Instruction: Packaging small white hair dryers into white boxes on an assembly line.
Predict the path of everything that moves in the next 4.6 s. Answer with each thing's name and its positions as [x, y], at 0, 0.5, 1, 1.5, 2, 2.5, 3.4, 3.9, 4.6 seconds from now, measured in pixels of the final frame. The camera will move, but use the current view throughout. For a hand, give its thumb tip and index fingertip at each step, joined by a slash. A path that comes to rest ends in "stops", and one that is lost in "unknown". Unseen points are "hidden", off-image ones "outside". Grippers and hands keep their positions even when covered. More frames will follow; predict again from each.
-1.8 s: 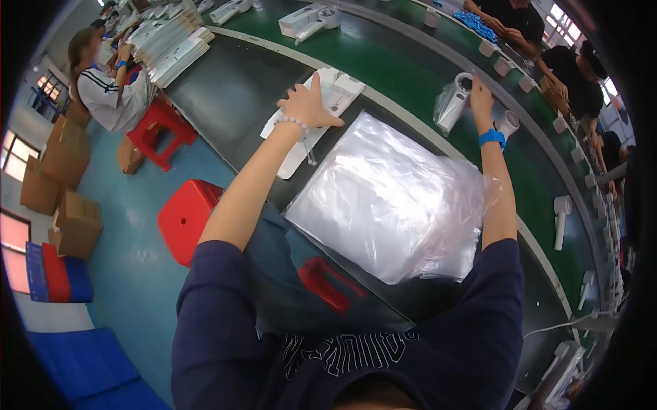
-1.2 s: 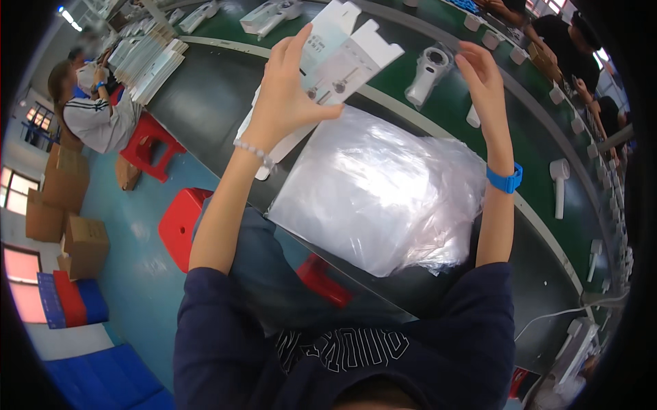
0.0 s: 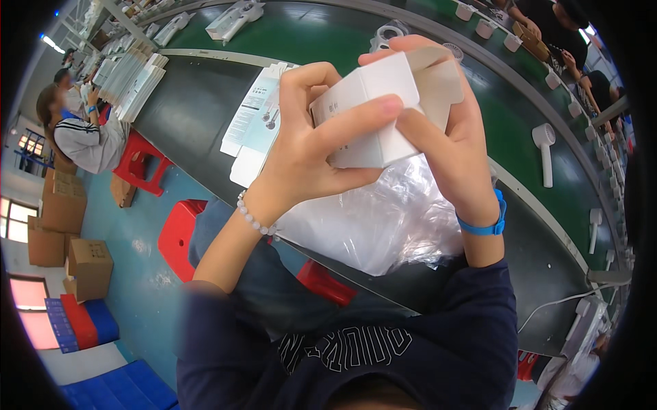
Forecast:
white hair dryer: [453, 51] [453, 51] [453, 51] [453, 51] [453, 51] [453, 51] [494, 80] [530, 179] [527, 181]
white printed box: [382, 111] [385, 150] [368, 121] [364, 136] [367, 117] [284, 15] [245, 24] stops
left hand: [375, 152]/[387, 97] [377, 159]/[378, 153] [362, 148]/[374, 113] [364, 155]/[363, 119] [349, 129]/[359, 68] [270, 37]/[286, 13] [410, 294]/[425, 287] [421, 254]/[434, 239] [430, 244]/[436, 237]
right hand: [404, 105]/[387, 43] [467, 105]/[365, 43] [403, 120]/[380, 95] [388, 128]/[382, 88] [395, 112]/[379, 69] [394, 27]/[395, 5] [505, 76]/[498, 70] [531, 161]/[514, 152] [532, 162]/[513, 150]

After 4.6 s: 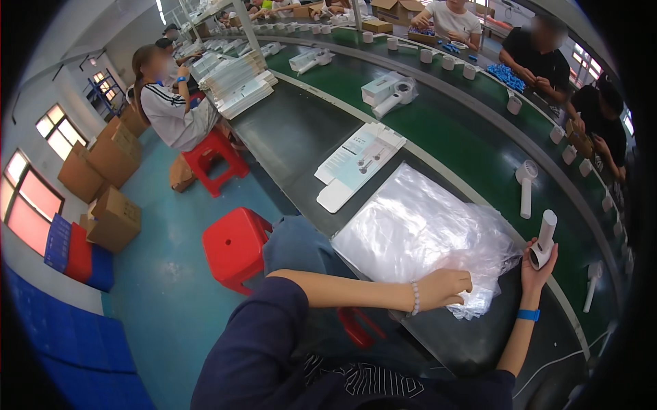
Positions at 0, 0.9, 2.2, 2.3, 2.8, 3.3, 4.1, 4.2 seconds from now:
white hair dryer: [543, 241] [512, 308] [512, 304] [505, 301] [492, 290] [510, 202] [423, 120] [423, 120]
white hair dryer: [527, 184] [527, 184] [527, 184] [527, 184] [527, 184] [527, 184] [474, 142] [469, 144]
clear plastic bag: hidden [459, 263] [485, 262] [484, 262] [488, 275] [503, 205] [423, 121] [423, 121]
left hand: [460, 298]/[467, 292] [462, 291]/[467, 287] [469, 303]/[499, 284] [470, 307]/[502, 284] [470, 309]/[505, 279] [472, 237]/[486, 202] [458, 307]/[473, 292] [457, 305]/[472, 292]
right hand: [556, 245]/[543, 235] [529, 322]/[535, 284] [508, 317]/[529, 295] [504, 318]/[523, 291] [485, 304]/[508, 270] [507, 221]/[521, 178] [469, 119]/[474, 117] [473, 119]/[479, 117]

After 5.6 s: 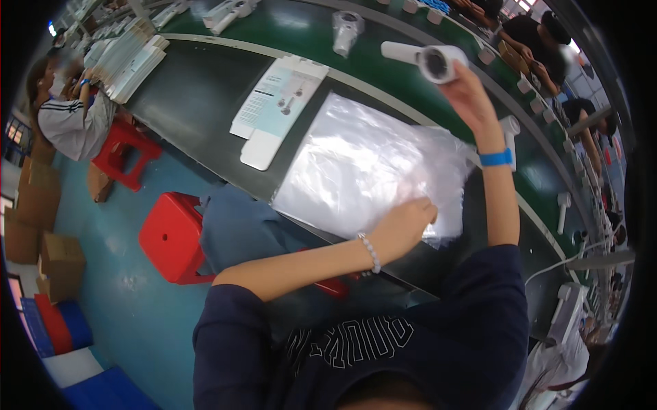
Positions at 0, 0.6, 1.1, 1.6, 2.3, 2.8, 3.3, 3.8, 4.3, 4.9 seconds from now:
white hair dryer: [426, 59] [501, 238] [491, 219] [476, 212] [466, 216] [498, 99] [385, 31] stops
white hair dryer: [510, 136] [510, 136] [510, 136] [510, 136] [510, 136] [510, 136] [510, 136] [479, 95] [503, 140] [517, 216]
clear plastic bag: [421, 190] [444, 191] [450, 201] [464, 207] [467, 216] [501, 107] [442, 81] stops
left hand: [423, 221]/[432, 218] [431, 217]/[450, 198] [443, 221]/[466, 195] [450, 230]/[477, 194] [458, 231]/[487, 199] [416, 249]/[430, 235] [414, 234]/[420, 227] [429, 240]/[438, 236] [423, 224]/[432, 221] [435, 215]/[436, 213]
right hand: [456, 62]/[440, 55] [539, 259]/[522, 211] [518, 229]/[510, 204] [485, 214]/[486, 191] [442, 222]/[482, 189] [496, 77]/[513, 94] [452, 49]/[459, 54] [476, 72]/[472, 70] [488, 107]/[477, 102] [546, 240]/[524, 192]

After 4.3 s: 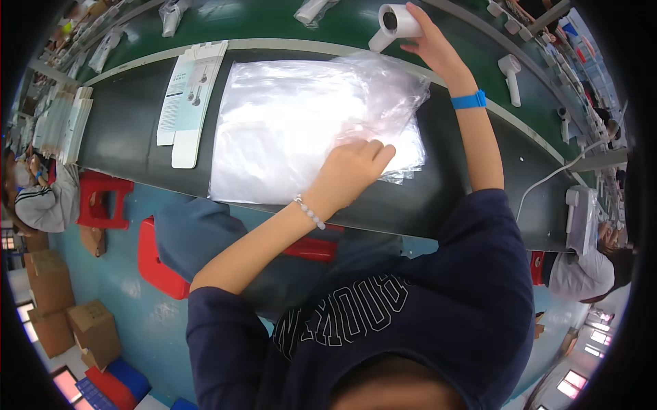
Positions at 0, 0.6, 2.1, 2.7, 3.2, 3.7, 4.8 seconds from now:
white hair dryer: [393, 26] [479, 125] [411, 108] [386, 11] outside stops
white printed box: [191, 99] [191, 99] [191, 99] [202, 91] [209, 15] outside [265, 50]
clear plastic bag: [370, 133] [379, 132] [403, 114] [384, 15] outside stops
left hand: [375, 163]/[384, 156] [384, 149]/[384, 146] [421, 126]/[433, 50] [222, 96]/[180, 72] [223, 53]/[176, 12] [259, 57]/[234, 7] [275, 84]/[247, 72]
right hand: [414, 13]/[402, 12] [532, 148]/[489, 95] [424, 111]/[453, 56] outside outside outside outside

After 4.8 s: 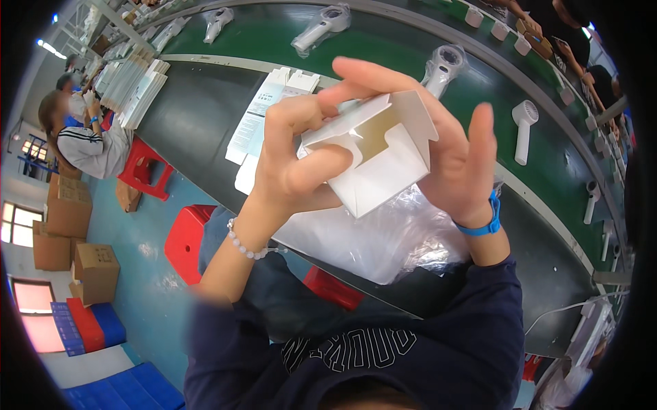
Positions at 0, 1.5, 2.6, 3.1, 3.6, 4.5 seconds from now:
white hair dryer: [524, 128] [524, 128] [484, 111] [497, 132] [541, 210] [473, 317]
white printed box: [370, 152] [363, 96] [357, 62] stops
left hand: [363, 165]/[344, 161] [343, 122]/[311, 56] [415, 261]/[426, 247] [429, 253]/[423, 246] [421, 248]/[423, 246] [427, 258]/[429, 251]
right hand: [465, 112]/[348, 68] [385, 136]/[368, 59] [482, 72]/[494, 63] [526, 123]/[515, 113] [549, 250]/[549, 200] [495, 349]/[497, 295]

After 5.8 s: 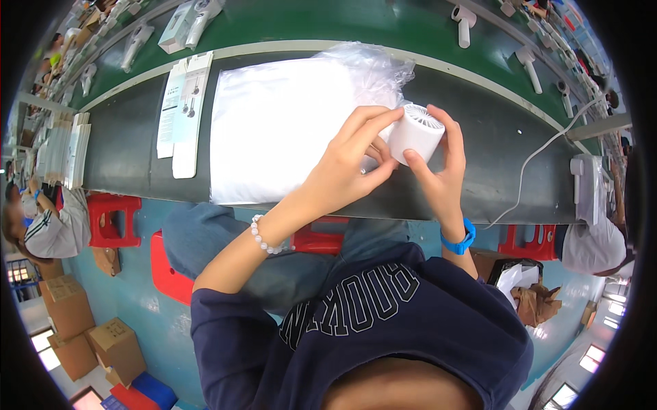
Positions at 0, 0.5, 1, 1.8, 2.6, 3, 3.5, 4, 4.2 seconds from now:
white hair dryer: [416, 135] [408, 132] [405, 132] [396, 127] [410, 114] [413, 101] outside [306, 5] [306, 5]
clear plastic bag: [382, 121] [376, 124] [380, 124] [383, 119] [388, 117] [406, 101] outside [307, 9] [307, 9]
left hand: [387, 162]/[403, 117] [368, 143]/[367, 128] [391, 152]/[396, 131] [390, 150]/[392, 143] [363, 121]/[374, 104] [394, 107]/[394, 79] [214, 89]/[181, 56] [215, 112]/[165, 94] [209, 108]/[155, 89]
right hand: [405, 152]/[428, 112] [398, 148]/[417, 109] [400, 150]/[416, 113] [389, 150]/[415, 118] [396, 118]/[410, 89] [393, 110]/[429, 74] outside outside outside

